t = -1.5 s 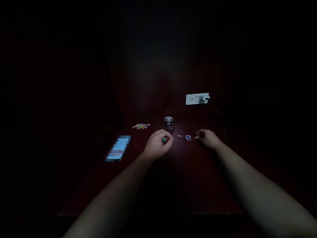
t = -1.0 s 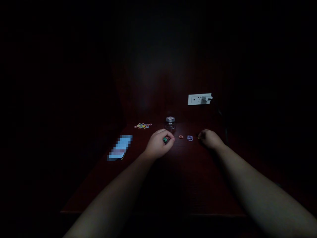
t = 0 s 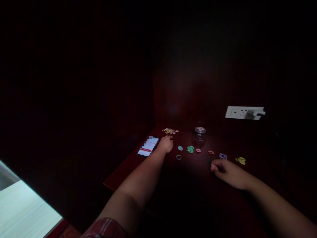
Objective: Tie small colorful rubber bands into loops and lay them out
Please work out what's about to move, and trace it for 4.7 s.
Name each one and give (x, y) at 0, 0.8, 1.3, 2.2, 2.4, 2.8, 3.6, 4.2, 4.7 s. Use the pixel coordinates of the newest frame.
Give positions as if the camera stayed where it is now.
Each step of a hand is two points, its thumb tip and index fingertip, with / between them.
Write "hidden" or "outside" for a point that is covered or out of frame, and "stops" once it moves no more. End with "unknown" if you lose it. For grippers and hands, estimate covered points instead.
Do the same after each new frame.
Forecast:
yellow rubber band: hidden hidden hidden hidden (195, 141) (206, 151) (209, 154) (208, 155) (211, 156)
left hand: (172, 140)/(173, 137) (173, 134)/(173, 131) (172, 131)/(173, 131) (174, 132)/(173, 129) (195, 141)/(191, 136) (208, 152)/(202, 145) (210, 155)/(205, 148) (207, 155)/(210, 155) (208, 156)/(211, 156)
right hand: (214, 171)/(217, 174) (209, 169)/(218, 173) (208, 170)/(218, 174) (209, 170)/(217, 174) (208, 164)/(210, 166) (209, 160)/(208, 154) (211, 157)/(210, 155) (210, 159)/(208, 157) (211, 159)/(210, 159)

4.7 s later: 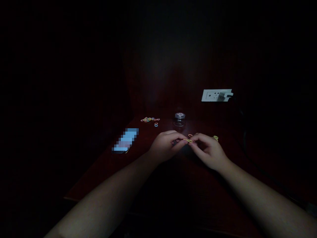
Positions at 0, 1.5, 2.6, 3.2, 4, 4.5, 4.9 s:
left hand: (186, 141)/(190, 141) (185, 142)/(187, 142) (185, 144)/(185, 143) (185, 144)/(184, 144) (187, 147)/(185, 146) (186, 147)/(185, 146) (186, 147)/(185, 149)

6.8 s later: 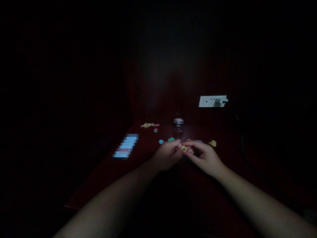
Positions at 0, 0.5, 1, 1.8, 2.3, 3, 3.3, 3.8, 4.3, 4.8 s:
left hand: (184, 149)/(182, 155) (183, 148)/(182, 155) (185, 151)/(184, 144) (185, 148)/(185, 147) (185, 150)/(185, 149) (186, 153)/(186, 153) (184, 149)/(184, 148) stops
right hand: (185, 152)/(182, 145) (187, 150)/(184, 146) (188, 149)/(185, 148) (189, 148)/(186, 148) (190, 146)/(189, 148) (189, 148)/(188, 149) (187, 150)/(187, 150) (187, 151)/(187, 153) (189, 149)/(188, 150) (187, 152)/(186, 154)

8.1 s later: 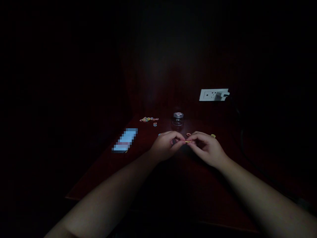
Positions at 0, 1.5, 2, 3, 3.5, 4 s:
right hand: (188, 143)/(186, 143) (188, 142)/(187, 145) (189, 141)/(189, 144) (187, 145)/(187, 145) (188, 145)/(190, 147) (191, 146)/(194, 147)

